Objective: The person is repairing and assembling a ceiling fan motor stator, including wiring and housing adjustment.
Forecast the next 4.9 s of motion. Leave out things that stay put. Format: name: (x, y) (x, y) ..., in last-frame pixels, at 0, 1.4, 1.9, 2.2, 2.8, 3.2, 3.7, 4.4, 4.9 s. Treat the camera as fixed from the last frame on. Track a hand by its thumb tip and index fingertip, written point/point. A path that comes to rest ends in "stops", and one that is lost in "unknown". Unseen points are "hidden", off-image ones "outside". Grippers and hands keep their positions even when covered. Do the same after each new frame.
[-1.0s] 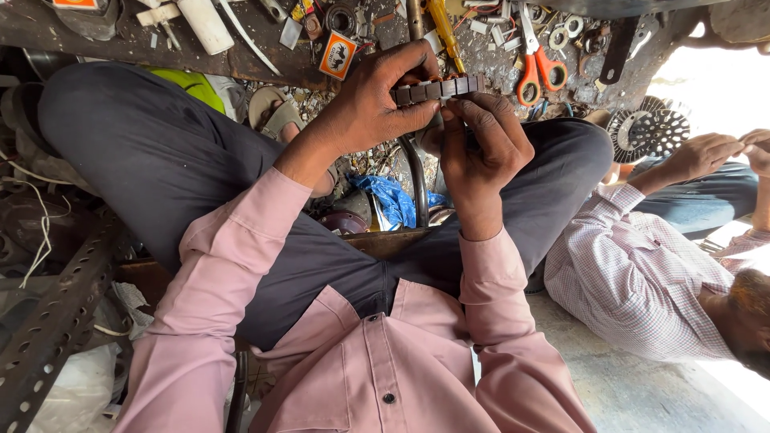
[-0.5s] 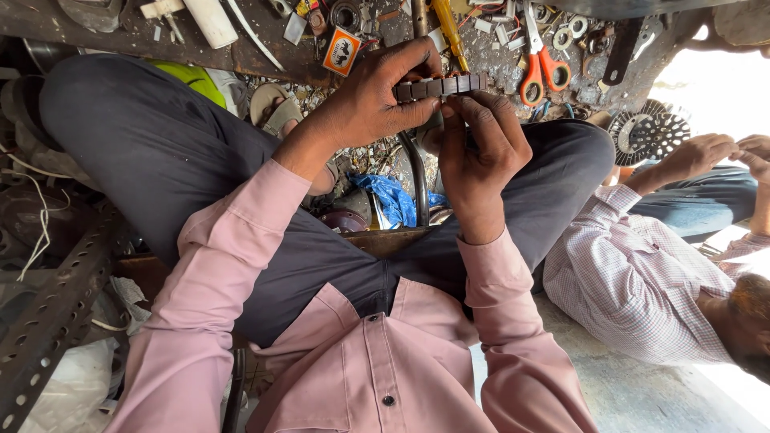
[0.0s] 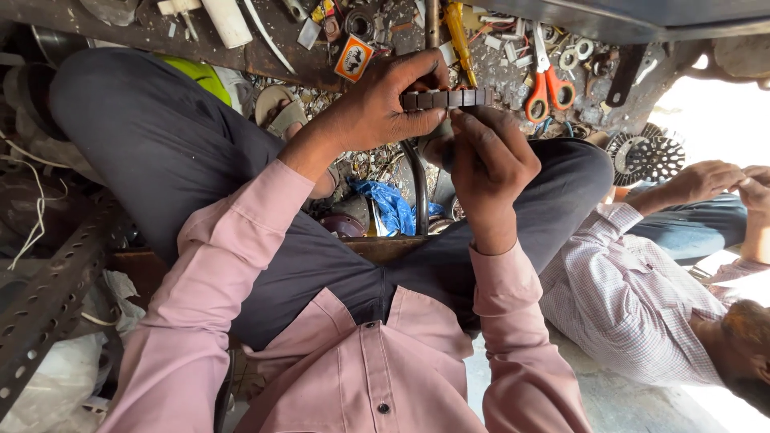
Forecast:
fan motor stator with copper coils and shaft: (445, 99) (453, 174) (457, 139) (451, 123) (450, 115) (445, 120) (441, 162) (443, 160) (439, 152)
yellow-handled screwdriver: (460, 41) (460, 41) (460, 41) (460, 41) (460, 41) (464, 32) (573, 124) (574, 151) (572, 156)
left hand: (441, 117)/(435, 87) (461, 165)/(433, 138) (453, 139)/(452, 99) (448, 133)/(446, 97) (438, 131)/(436, 97) (454, 128)/(432, 106) (449, 170)/(422, 141) (465, 159)/(431, 133) (462, 149)/(433, 126)
right hand: (456, 120)/(458, 111) (458, 159)/(493, 174) (451, 140)/(455, 145) (448, 131)/(458, 135) (457, 125)/(461, 129) (472, 73)/(486, 46) (528, 149)/(557, 128) (516, 153)/(536, 153) (537, 146)/(558, 145)

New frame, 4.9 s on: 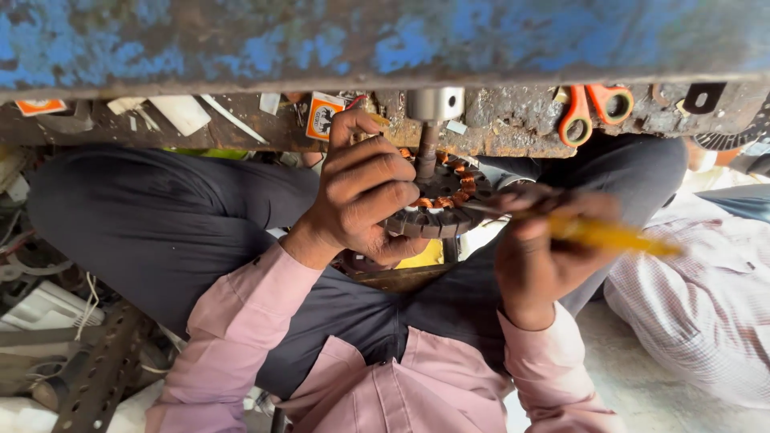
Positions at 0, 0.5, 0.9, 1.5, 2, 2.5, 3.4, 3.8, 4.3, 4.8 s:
fan motor stator with copper coils and shaft: (433, 202) (426, 189) (420, 147) (418, 132) (431, 136) (428, 126) stops
yellow-handled screwdriver: (577, 230) (595, 220) (510, 106) (441, 68) stops
orange-handled scissors: (586, 102) (586, 102) (586, 102) (586, 102) (586, 102) (586, 102) (563, 106) (538, 160) (451, 283) (449, 273)
small white insulation paper piece: hidden hidden hidden hidden hidden (482, 193) (441, 229) (431, 249) (439, 249) (440, 240)
left hand: (436, 231)/(406, 201) (447, 228)/(409, 188) (443, 193)/(405, 158) (425, 186)/(399, 146) (422, 215)/(398, 141) (429, 237)/(398, 207) (439, 231)/(438, 226) (427, 251)/(429, 243) (435, 248)/(438, 244) (438, 239)/(439, 235)
right hand: (531, 219)/(564, 208) (546, 205)/(579, 194) (501, 151)/(525, 129) (539, 81)/(548, 70) (569, 80)/(572, 79) (489, 199)/(501, 191) (569, 119)/(594, 85) (536, 175)/(552, 141) (444, 297)/(442, 246) (447, 291)/(443, 246)

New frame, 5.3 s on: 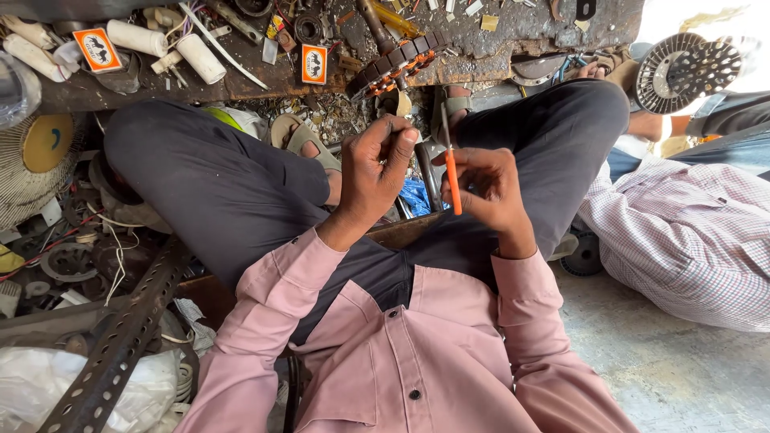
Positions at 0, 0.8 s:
orange-handled scissors: (450, 159) (440, 175)
right hand: (443, 192)/(440, 162) (441, 211)/(430, 175)

